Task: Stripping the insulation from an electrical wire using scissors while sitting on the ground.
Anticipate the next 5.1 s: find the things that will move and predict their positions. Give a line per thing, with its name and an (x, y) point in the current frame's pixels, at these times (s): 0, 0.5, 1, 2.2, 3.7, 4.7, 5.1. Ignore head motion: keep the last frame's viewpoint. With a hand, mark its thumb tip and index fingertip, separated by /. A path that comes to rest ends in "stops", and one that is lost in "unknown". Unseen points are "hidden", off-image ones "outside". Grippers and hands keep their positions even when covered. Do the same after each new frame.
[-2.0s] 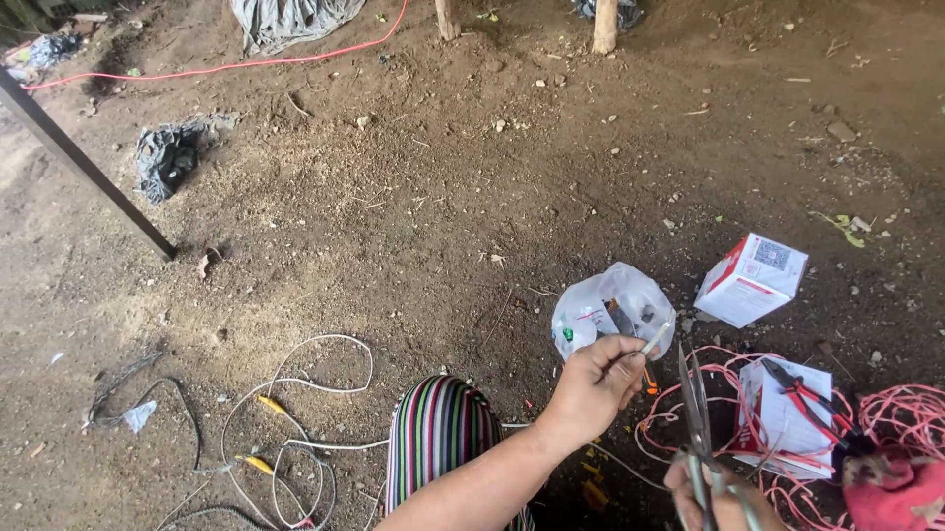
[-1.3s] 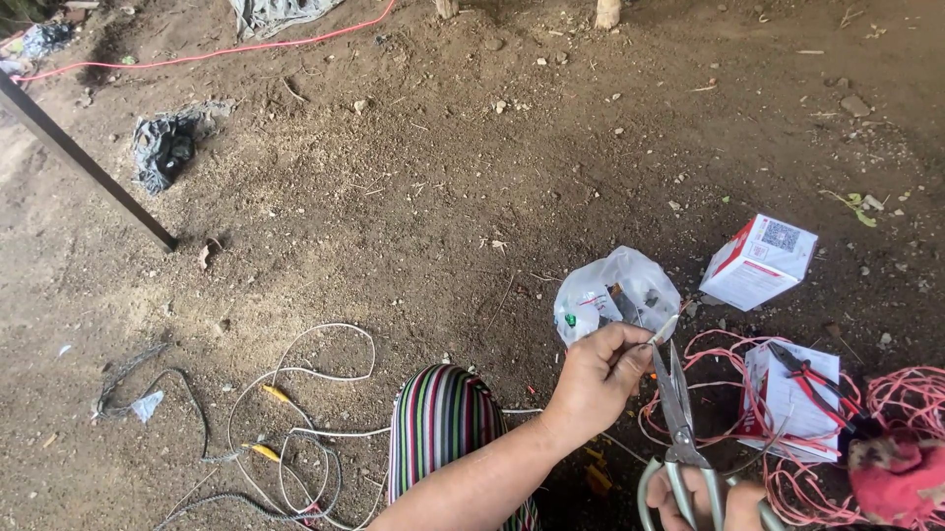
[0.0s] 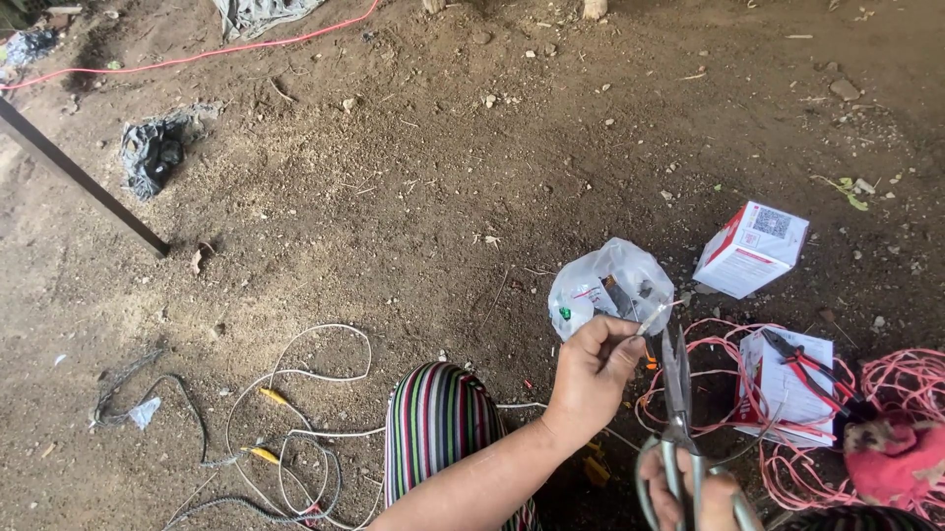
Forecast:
large metal scissors with gray-green handles: (678, 428) (673, 438) (670, 433) (835, 405) (710, 442) (658, 442) (664, 437)
short gray-white electrical wire: (644, 327) (643, 331) (639, 329) (685, 378) (655, 363) (635, 340) (644, 337)
left hand: (638, 347)/(638, 339) (634, 348)/(635, 341) (634, 346)/(631, 338) (655, 396)/(664, 395) (645, 368)/(649, 367) (627, 355)/(635, 348) (624, 357)/(632, 353)
right hand: (738, 482)/(639, 476) (684, 461)/(651, 478) (725, 475)/(639, 488) (924, 478)/(796, 474) (748, 479)/(684, 490) (735, 508)/(634, 499) (720, 466)/(673, 444)

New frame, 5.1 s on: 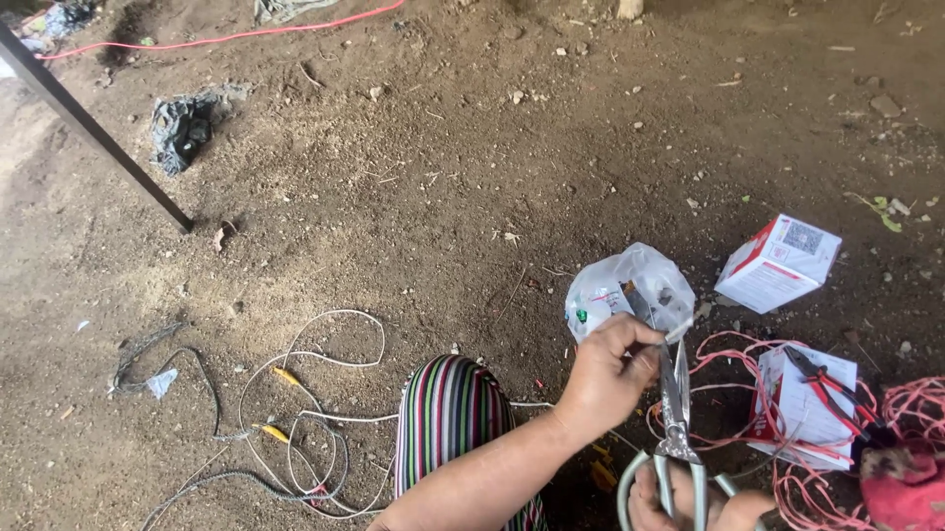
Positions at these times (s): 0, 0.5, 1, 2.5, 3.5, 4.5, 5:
left hand: (647, 357)/(656, 354) (650, 352)/(666, 336) (653, 352)/(658, 344) (664, 349)/(662, 348) stops

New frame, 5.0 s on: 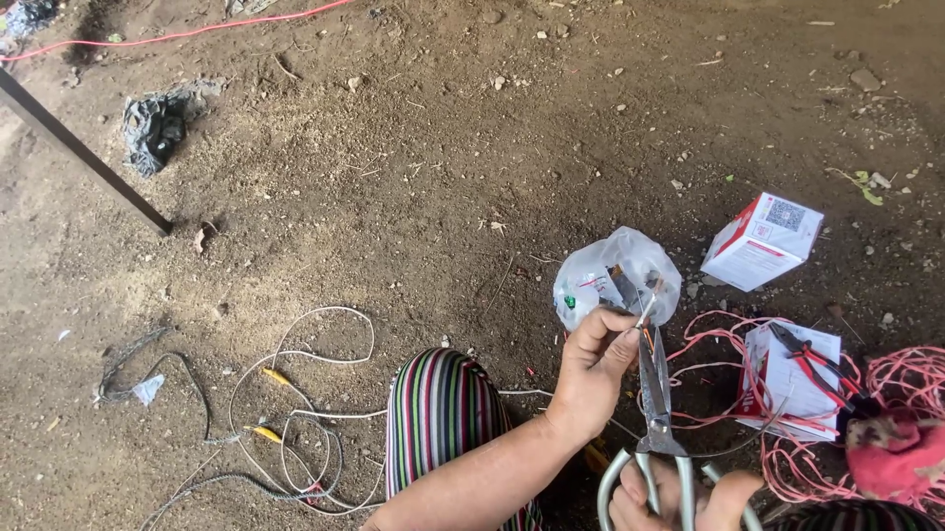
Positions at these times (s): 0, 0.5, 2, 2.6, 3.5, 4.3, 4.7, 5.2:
large metal scissors with gray-green handles: (659, 434) (652, 433) (667, 437) (684, 428) (841, 430) (824, 428) (823, 421) (690, 432)
short gray-white electrical wire: (639, 323) (645, 323) (648, 326) (631, 313) (717, 413) (722, 425) (718, 420) (674, 361)
left hand: (638, 336)/(639, 337) (644, 339)/(642, 344) (630, 334)/(635, 333) (622, 327)/(624, 324) (705, 428)/(699, 421) (704, 433)/(704, 426) (694, 427)/(701, 421) (671, 371)/(674, 363)
right hand: (754, 476)/(639, 501) (738, 478)/(643, 467) (685, 467)/(637, 487) (704, 504)/(645, 464) (725, 433)/(763, 420) (731, 440)/(754, 420) (728, 436)/(752, 416) (632, 457)/(691, 424)

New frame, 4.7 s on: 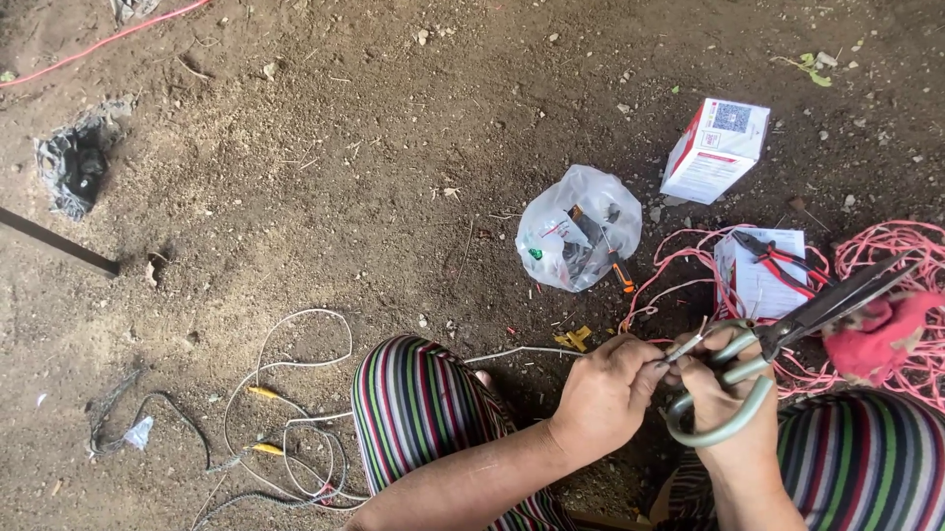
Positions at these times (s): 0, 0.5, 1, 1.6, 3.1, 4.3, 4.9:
large metal scissors with gray-green handles: (775, 336) (656, 368) (643, 357) (639, 361) stops
short gray-white electrical wire: (672, 355) (621, 304) (594, 282) (581, 282) (578, 273) (578, 276) (584, 271)
left hand: (648, 368)/(654, 361) (619, 316)/(621, 306) (593, 299)/(596, 298) (582, 295)/(582, 296) (579, 287)/(581, 290) (578, 291)/(580, 294) (576, 283)/(589, 291)
right hand: (686, 368)/(706, 344) (603, 404)/(658, 358) (609, 391)/(660, 366) (615, 390)/(654, 355) (612, 417)/(623, 377) (611, 386)/(647, 385) (629, 390)/(617, 406)

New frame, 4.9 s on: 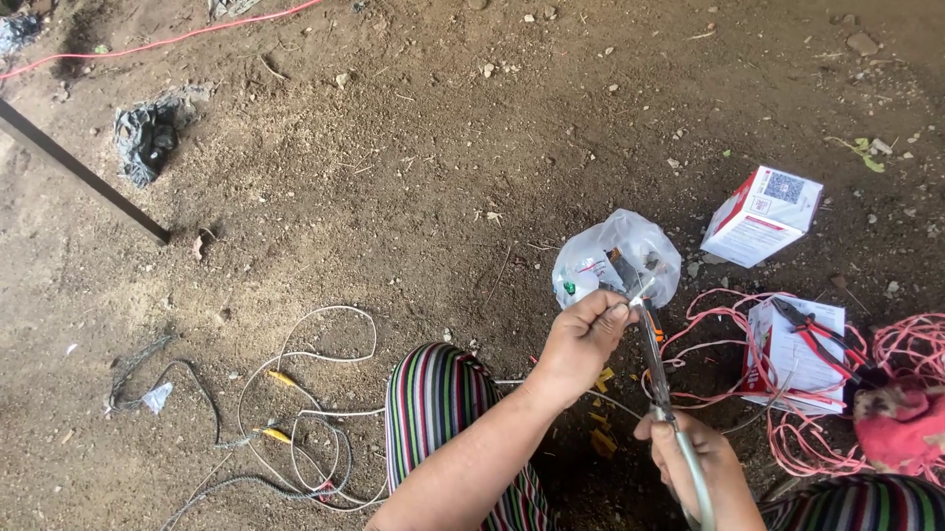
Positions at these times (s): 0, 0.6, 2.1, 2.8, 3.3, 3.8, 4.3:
large metal scissors with gray-green handles: (663, 406) (669, 404) (652, 399) stops
short gray-white electrical wire: (633, 302) (618, 287) (630, 313) stops
left hand: (624, 313)/(636, 322) (611, 301)/(617, 302) (627, 326)/(624, 327) stops
right hand: (655, 428)/(640, 442) (646, 437)/(648, 417) (625, 430)/(662, 412) (615, 440)/(648, 409) (619, 432)/(650, 416) (619, 430)/(647, 414) (623, 432)/(656, 420)

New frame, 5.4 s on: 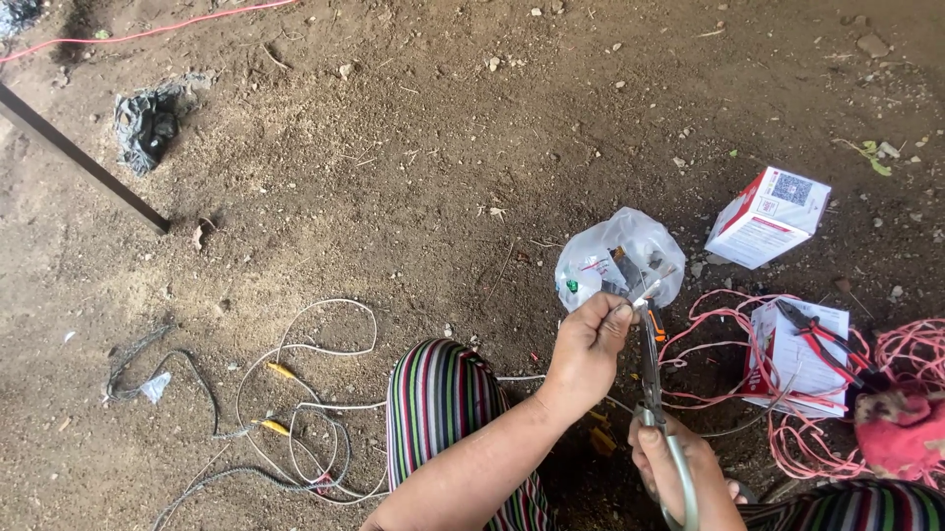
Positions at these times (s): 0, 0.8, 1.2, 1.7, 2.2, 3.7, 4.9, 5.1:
large metal scissors with gray-green handles: (654, 410) (656, 407) (655, 413) (653, 412) (650, 413) (648, 416) (691, 408) (678, 405)
left hand: (627, 313)/(635, 324) (628, 311)/(626, 308) (630, 312)/(632, 306) (636, 318)/(638, 315) (638, 326)/(637, 315) (635, 321)/(640, 312) (637, 317)/(646, 311) (644, 323)/(646, 314)
right hand: (646, 422)/(633, 449) (661, 454)/(631, 442) (732, 462)/(629, 478) (743, 450)/(623, 479) (739, 453)/(618, 481) (737, 449)/(617, 484) (652, 440)/(685, 428) (643, 433)/(691, 437)

